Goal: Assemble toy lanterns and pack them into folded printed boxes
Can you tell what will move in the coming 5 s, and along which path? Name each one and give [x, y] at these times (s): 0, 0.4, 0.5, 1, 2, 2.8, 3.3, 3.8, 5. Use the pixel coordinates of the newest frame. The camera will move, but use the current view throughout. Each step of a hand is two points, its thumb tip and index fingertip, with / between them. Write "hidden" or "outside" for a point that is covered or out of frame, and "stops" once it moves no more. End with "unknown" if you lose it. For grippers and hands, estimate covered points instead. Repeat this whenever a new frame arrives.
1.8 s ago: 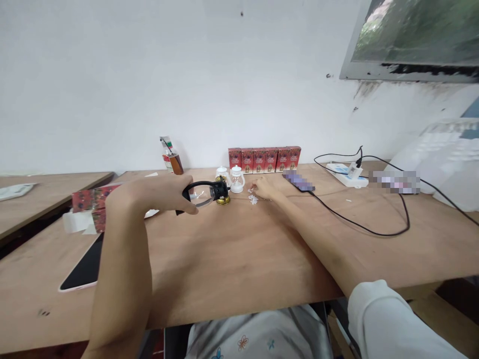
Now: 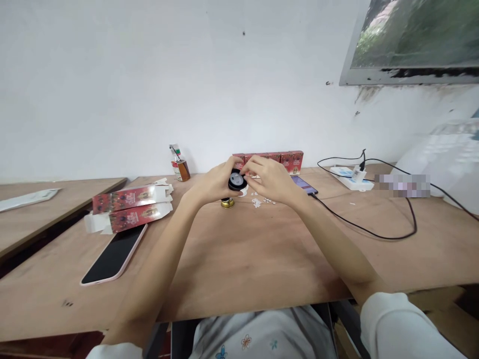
black toy lantern: [237, 181] [238, 193] [237, 196] [198, 219] [197, 219] [196, 219] [197, 220] [211, 208] [237, 184]
left hand: [242, 192]/[244, 168] [240, 201]/[243, 184] [236, 204]/[241, 189] [214, 217]/[208, 204] [211, 216]/[207, 204] [211, 217]/[206, 206] [211, 217]/[206, 205] [218, 209]/[222, 195] [238, 193]/[239, 180]
right hand: [248, 176]/[243, 174] [246, 184]/[246, 187] [246, 189]/[246, 190] [263, 184]/[262, 184] [266, 198]/[264, 197] [259, 198]/[259, 194] [257, 195]/[258, 190] [261, 196]/[259, 195] [240, 184]/[244, 183]

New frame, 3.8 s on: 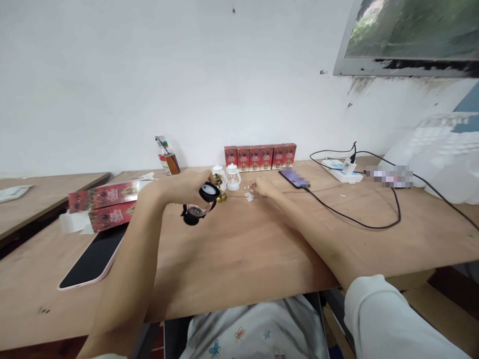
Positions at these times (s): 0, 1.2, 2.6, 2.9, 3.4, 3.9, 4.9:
black toy lantern: [201, 203] [227, 177] [223, 172] [223, 173] [215, 168] [202, 164] [229, 177]
left hand: [208, 205]/[212, 190] [229, 187]/[230, 174] [226, 185]/[230, 167] [226, 186]/[229, 167] [218, 182]/[218, 165] [205, 178]/[207, 161] [231, 190]/[234, 173]
right hand: [254, 190]/[252, 189] [231, 177]/[235, 177] [230, 178]/[229, 182] [231, 178]/[230, 183] [239, 170]/[237, 177] [252, 199]/[254, 199] [237, 172]/[238, 176]

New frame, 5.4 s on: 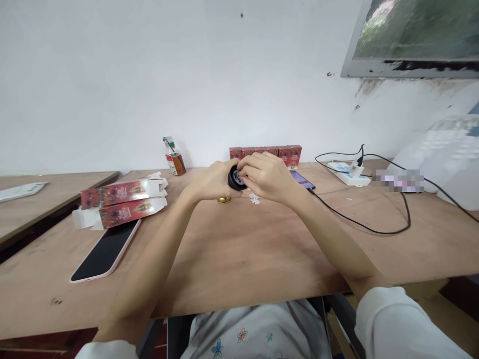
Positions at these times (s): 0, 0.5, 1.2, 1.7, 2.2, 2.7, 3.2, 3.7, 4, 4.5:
black toy lantern: [236, 178] [235, 178] [234, 179] [238, 181] [237, 181] [234, 182] [234, 183] [233, 184] [237, 186] [227, 173]
left hand: [239, 192]/[240, 177] [237, 191]/[242, 176] [236, 192]/[239, 179] [238, 192]/[239, 180] [242, 195]/[242, 181] [239, 195]/[242, 181] [240, 195]/[242, 182] [242, 196]/[243, 183] [243, 198]/[243, 186] [236, 181]/[232, 166]

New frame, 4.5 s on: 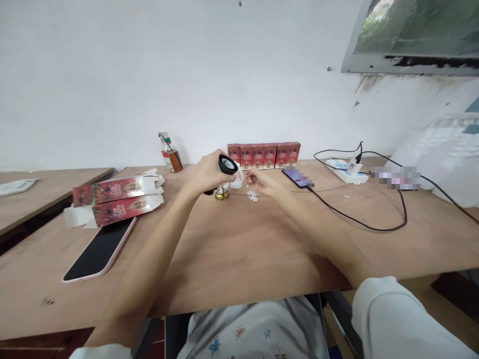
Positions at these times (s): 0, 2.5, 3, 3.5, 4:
black toy lantern: [225, 170] [232, 183] stops
left hand: [234, 178]/[229, 163] [244, 211]/[248, 210] [239, 213]/[241, 212] stops

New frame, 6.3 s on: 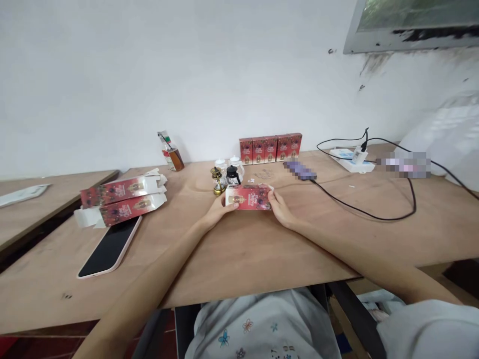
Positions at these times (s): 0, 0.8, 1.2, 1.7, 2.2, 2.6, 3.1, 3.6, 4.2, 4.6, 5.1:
red printed lantern box: [249, 197] [241, 197] [239, 197] [233, 191] [235, 192] [238, 195] [240, 197] [222, 179] [226, 194] [228, 207] [226, 208]
bronze toy lantern: hidden hidden hidden hidden hidden hidden hidden [275, 187] [291, 189] [296, 192] [296, 192]
left hand: [240, 204]/[240, 193] [233, 199]/[235, 192] [229, 196]/[231, 193] [220, 189]/[226, 189] [222, 191]/[227, 190] [225, 194]/[229, 191] [229, 198]/[232, 193] [211, 184]/[202, 168] [232, 204]/[223, 182] [247, 215]/[248, 202] [246, 216]/[248, 201]
right hand: [269, 190]/[259, 185] [263, 197]/[258, 194] [265, 200]/[264, 181] [268, 203]/[256, 193] [261, 204]/[258, 199] [259, 204]/[260, 195] [261, 201]/[263, 202] [289, 174]/[291, 176] [293, 170]/[293, 173] [255, 211]/[258, 202] [252, 217]/[255, 210]

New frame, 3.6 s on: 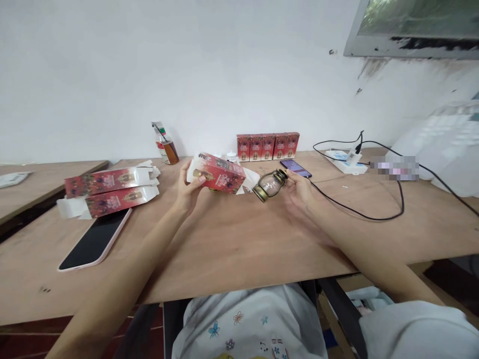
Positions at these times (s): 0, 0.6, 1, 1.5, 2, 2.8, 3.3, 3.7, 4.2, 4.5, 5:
red printed lantern box: [218, 174] [221, 188] [223, 202] [221, 203] [221, 205] [224, 203] [224, 202] [227, 203] [224, 209] [221, 205] [121, 135]
bronze toy lantern: [270, 184] [287, 187] [291, 190] stops
left hand: [206, 178]/[197, 161] [227, 199]/[218, 176] [241, 211]/[243, 197] [241, 212]/[244, 197] [241, 214]/[245, 198] [241, 213]/[243, 192] [239, 213]/[239, 192] [239, 211]/[238, 194] [234, 209]/[233, 210] [225, 204]/[229, 202] [125, 145]/[117, 128]
right hand: [285, 171]/[287, 174] [289, 168]/[289, 171] [250, 207]/[253, 199] [247, 213]/[250, 207] [248, 214]/[252, 201] [256, 211]/[257, 203] [250, 203]/[251, 211] [263, 193]/[258, 202] [263, 193]/[260, 195] [262, 194]/[259, 196] [257, 198]/[257, 197]

